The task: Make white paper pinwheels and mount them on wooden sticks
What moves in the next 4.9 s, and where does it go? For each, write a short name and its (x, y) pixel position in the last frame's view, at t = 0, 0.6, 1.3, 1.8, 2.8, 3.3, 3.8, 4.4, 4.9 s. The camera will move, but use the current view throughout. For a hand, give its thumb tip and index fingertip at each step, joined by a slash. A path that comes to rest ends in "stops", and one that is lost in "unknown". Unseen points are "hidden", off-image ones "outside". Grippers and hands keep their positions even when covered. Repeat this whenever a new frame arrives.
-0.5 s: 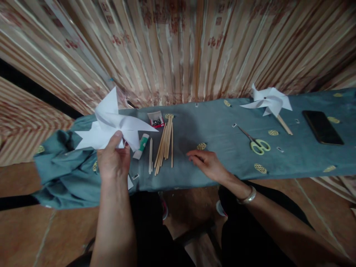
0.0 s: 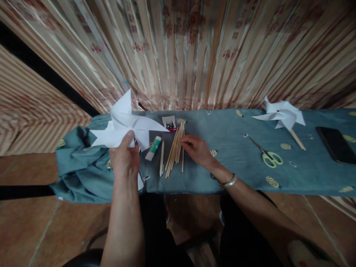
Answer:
white paper pinwheel: (131, 128) (128, 130) (134, 129) (137, 129) (201, 132) (198, 132) (197, 132) (218, 140) (218, 145)
metal thumbtack: hidden hidden hidden (175, 120) hidden hidden hidden (226, 148) (221, 147)
left hand: (136, 131)/(126, 129) (132, 133)/(122, 129) (137, 132)/(127, 127) (140, 132)/(130, 125) (204, 133)/(198, 131) (199, 133)/(194, 129) (199, 134)/(194, 132) (220, 143)/(213, 138) (223, 147)/(217, 141)
right hand: (182, 143)/(178, 144) (170, 124)/(168, 124) (168, 123)/(165, 125) (175, 119)/(175, 122) (215, 154)/(215, 155) (212, 153)/(213, 158) (216, 161)/(213, 164) (229, 149)/(226, 150) (225, 149)/(223, 149)

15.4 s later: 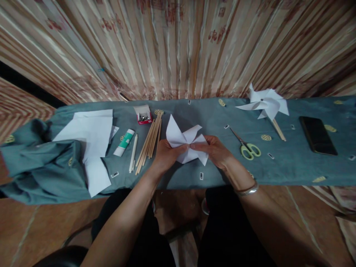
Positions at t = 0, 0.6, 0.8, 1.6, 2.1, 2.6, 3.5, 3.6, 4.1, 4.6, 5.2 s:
white paper pinwheel: (188, 145) (185, 145) (186, 144) (187, 148) (204, 143) (209, 147) (216, 160) (220, 160) (230, 165) stops
wooden stick: (159, 136) (159, 136) (159, 136) (159, 136) (159, 136) (160, 141) (199, 146) (200, 147) (199, 150) stops
metal thumbtack: (189, 146) (186, 145) (187, 144) (188, 149) (208, 143) (211, 150) hidden hidden hidden hidden hidden
left hand: (191, 148)/(187, 143) (190, 146)/(186, 142) (190, 147)/(186, 142) (191, 150)/(187, 144) (167, 135)/(166, 133) (158, 140)/(160, 136) (187, 153)/(187, 151) (187, 154)/(187, 151) (184, 156)/(187, 151) (186, 156)/(192, 152) (184, 157)/(191, 154)
right hand: (190, 147)/(190, 143) (187, 146)/(187, 145) (188, 146)/(187, 141) (189, 151)/(189, 146) (209, 145)/(209, 140) (212, 153)/(210, 147) (222, 156)/(216, 155) (225, 154)/(219, 153) (234, 157)/(223, 156) (230, 156)/(223, 156) (231, 158)/(223, 155)

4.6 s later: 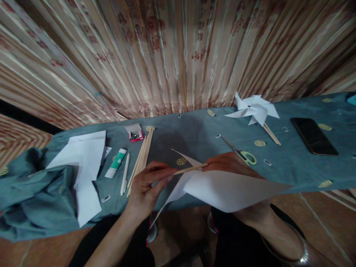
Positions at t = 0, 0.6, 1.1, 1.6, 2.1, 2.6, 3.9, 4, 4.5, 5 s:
white paper pinwheel: (211, 185) (210, 185) (198, 165) (200, 162) (198, 163) (203, 163) (193, 152) (192, 152) (186, 147) (189, 142)
wooden stick: (181, 172) (181, 172) (169, 174) (174, 170) (172, 176) (177, 181) (180, 181) (179, 181) (178, 176) (182, 169)
metal thumbtack: hidden hidden hidden (200, 161) (199, 162) (204, 162) (193, 151) (192, 151) (186, 146) (190, 140)
left hand: (173, 176)/(178, 171) (172, 177)/(178, 173) (174, 177)/(183, 175) (171, 177)/(181, 171) (172, 178)/(179, 173) (176, 184)/(184, 178) (186, 178)/(186, 174) (187, 179)/(186, 174) (185, 174)/(184, 165) (188, 170)/(185, 164)
right hand: (210, 176)/(204, 176) (212, 178)/(205, 175) (203, 166)/(202, 163) (201, 164)/(203, 160) (200, 163)/(203, 157) (204, 163)/(205, 158) (193, 152)/(194, 150) (192, 153)/(193, 151) (185, 147)/(186, 146) (189, 140)/(191, 140)

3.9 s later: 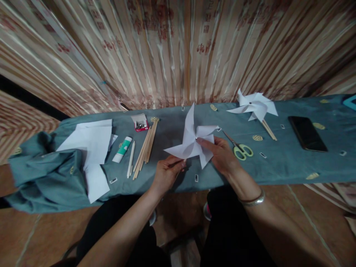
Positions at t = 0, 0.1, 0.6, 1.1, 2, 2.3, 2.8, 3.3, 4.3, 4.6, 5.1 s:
white paper pinwheel: (196, 139) (195, 139) (190, 135) (193, 131) (188, 122) (187, 122) (187, 121) (186, 120) (183, 119) (184, 119) (192, 123)
wooden stick: (184, 163) (183, 164) (183, 160) (187, 155) (183, 148) (182, 152) (182, 151) (181, 149) (181, 145) (181, 145) (182, 149)
metal thumbtack: (196, 139) (195, 139) (190, 134) (193, 130) (188, 121) (188, 120) (187, 120) (186, 119) (183, 117) (183, 117) (192, 122)
left hand: (188, 163)/(188, 160) (189, 164)/(188, 160) (188, 160)/(186, 153) (190, 157)/(187, 152) (186, 150)/(183, 147) (187, 149)/(184, 147) (186, 149)/(183, 148) (186, 149)/(182, 147) (184, 147)/(181, 145) (184, 147)/(181, 145) (186, 151)/(184, 147)
right hand: (196, 140)/(197, 139) (195, 140)/(196, 139) (189, 134)/(189, 135) (193, 129)/(194, 130) (196, 132)/(199, 137) (193, 134)/(196, 138) (193, 134)/(193, 141) (203, 129)/(206, 126) (197, 132)/(199, 137) (199, 131)/(201, 134) (196, 122)/(197, 123)

